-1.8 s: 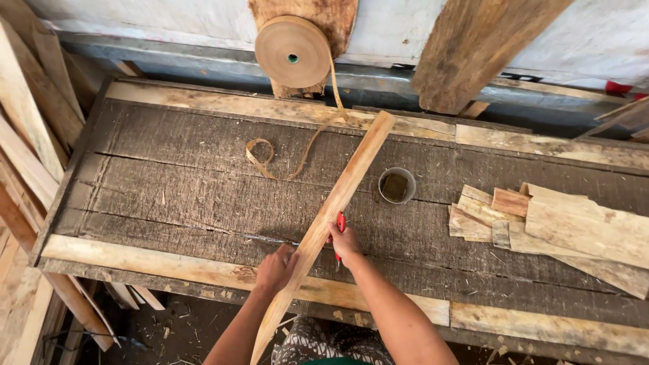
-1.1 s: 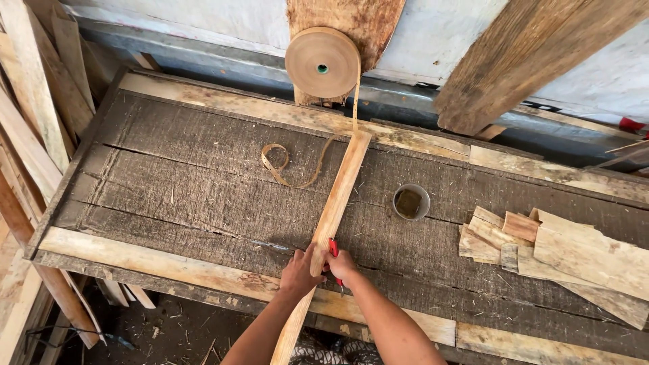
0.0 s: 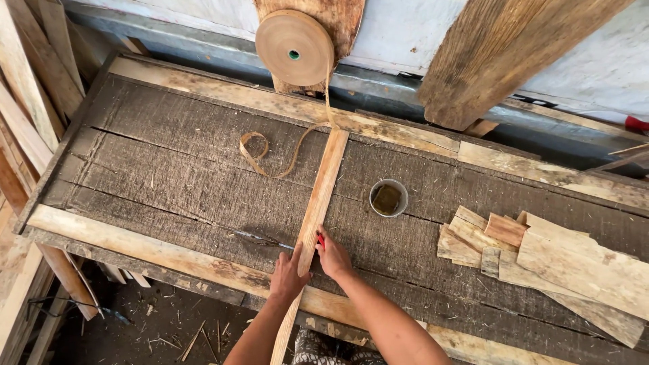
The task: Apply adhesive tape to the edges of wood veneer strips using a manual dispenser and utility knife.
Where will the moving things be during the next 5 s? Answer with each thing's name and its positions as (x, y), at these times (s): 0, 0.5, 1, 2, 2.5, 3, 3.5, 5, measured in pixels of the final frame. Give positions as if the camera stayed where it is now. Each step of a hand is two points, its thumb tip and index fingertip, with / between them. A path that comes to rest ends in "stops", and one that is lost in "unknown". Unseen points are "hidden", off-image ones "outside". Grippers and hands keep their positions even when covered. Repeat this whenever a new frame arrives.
long wood veneer strip: (307, 241) (309, 241) (307, 251) stops
red utility knife: (320, 240) (322, 238) (323, 265) (319, 275) (334, 268) (314, 287) (317, 287) (306, 285)
left hand: (309, 278)/(299, 242) (309, 276)/(300, 239) (308, 267)/(302, 238) (304, 265)/(300, 240) stops
right hand: (317, 247)/(321, 224) (319, 245)/(324, 223) (323, 270)/(321, 270) (316, 281)/(314, 267) (327, 264)/(335, 271) (315, 293)/(311, 279) (321, 289)/(316, 282) (317, 292)/(309, 279)

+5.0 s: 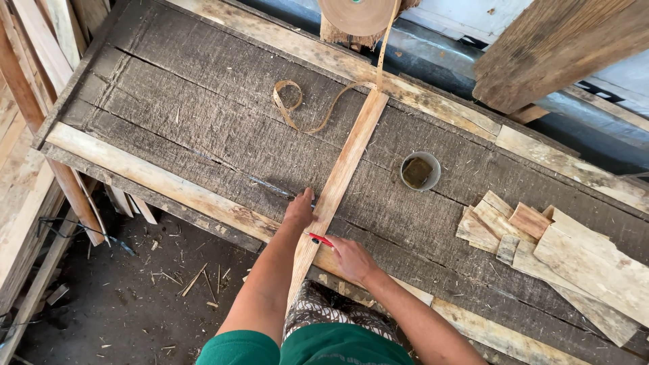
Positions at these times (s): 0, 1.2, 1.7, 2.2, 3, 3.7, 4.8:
long wood veneer strip: (324, 213) (325, 212) (324, 212) (324, 211) (323, 211) (299, 231) (282, 154)
red utility knife: (323, 240) (323, 241) (322, 242) (318, 240) (366, 234) (393, 218) (408, 158)
left hand: (318, 220)/(310, 196) (318, 220)/(310, 197) (318, 220)/(310, 196) (318, 220)/(310, 196) (324, 220)/(322, 203) (342, 226)/(354, 205) (346, 181)/(368, 169)
right hand: (334, 248)/(327, 235) (334, 249)/(326, 236) (332, 248)/(326, 236) (331, 249)/(325, 235) (375, 245)/(371, 229) (401, 228)/(396, 223) (405, 162)/(403, 166)

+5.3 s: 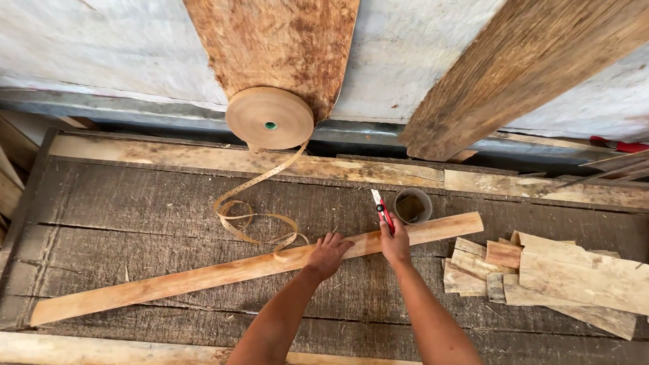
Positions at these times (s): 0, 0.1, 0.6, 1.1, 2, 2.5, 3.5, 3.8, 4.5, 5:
long wood veneer strip: (264, 265) (264, 267) (267, 271) (256, 270) stops
red utility knife: (384, 215) (382, 216) (370, 266) (333, 270) (329, 268) stops
left hand: (335, 256)/(351, 242) (336, 260)/(354, 244) (324, 276)/(323, 254) (310, 275)/(318, 256) (309, 277)/(316, 257) (308, 278)/(316, 258) (308, 276)/(316, 258) stops
right hand: (383, 220)/(390, 213) (380, 223)/(383, 219) (368, 277)/(370, 270) (334, 286)/(338, 256) (332, 288)/(336, 258) (329, 288)/(334, 259) (327, 286)/(334, 258) (327, 284)/(334, 257) (326, 286)/(334, 259) (327, 292)/(334, 262)

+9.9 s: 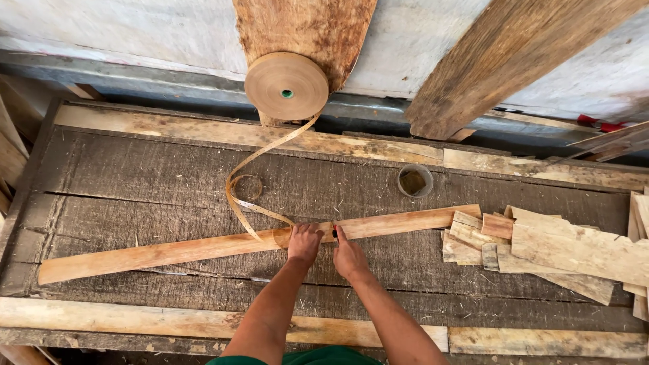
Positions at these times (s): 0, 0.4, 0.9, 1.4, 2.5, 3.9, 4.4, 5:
red utility knife: (336, 234) (338, 253) (340, 244) (337, 236) (343, 253) (335, 235) (343, 260) (339, 235)
right hand: (337, 251)/(344, 226) (338, 271)/(346, 244) (340, 260)/(346, 234) (336, 250)/(343, 227) (345, 268)/(348, 242) (335, 251)/(343, 226) (344, 273)/(349, 247) (340, 249)/(344, 224)

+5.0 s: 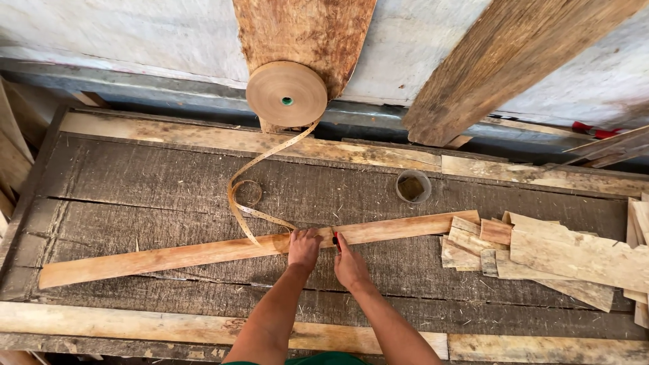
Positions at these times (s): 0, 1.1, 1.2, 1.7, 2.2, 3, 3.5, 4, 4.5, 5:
long wood veneer strip: (262, 245) (260, 246) (261, 245) (266, 248) (256, 253) (265, 247) (261, 248) (272, 241) (279, 247) (279, 248)
red utility knife: (337, 241) (343, 270) (346, 271) (355, 281) stops
left hand: (313, 247)/(321, 239) (315, 245)/(321, 239) (317, 243)/(322, 238) (320, 250)/(322, 228) (320, 256)/(321, 229) (308, 251)/(303, 225) (319, 256)/(308, 228) (325, 250)/(314, 222) (322, 241)/(314, 237) (321, 241)/(312, 236)
right hand: (338, 256)/(342, 231) (345, 283)/(348, 254) (348, 283)/(350, 257) (358, 276)/(361, 268) (345, 254)/(344, 220) (329, 245)/(327, 219) (330, 253)/(334, 226) (335, 249)/(340, 220) (339, 238)/(344, 240) (344, 254)/(351, 252)

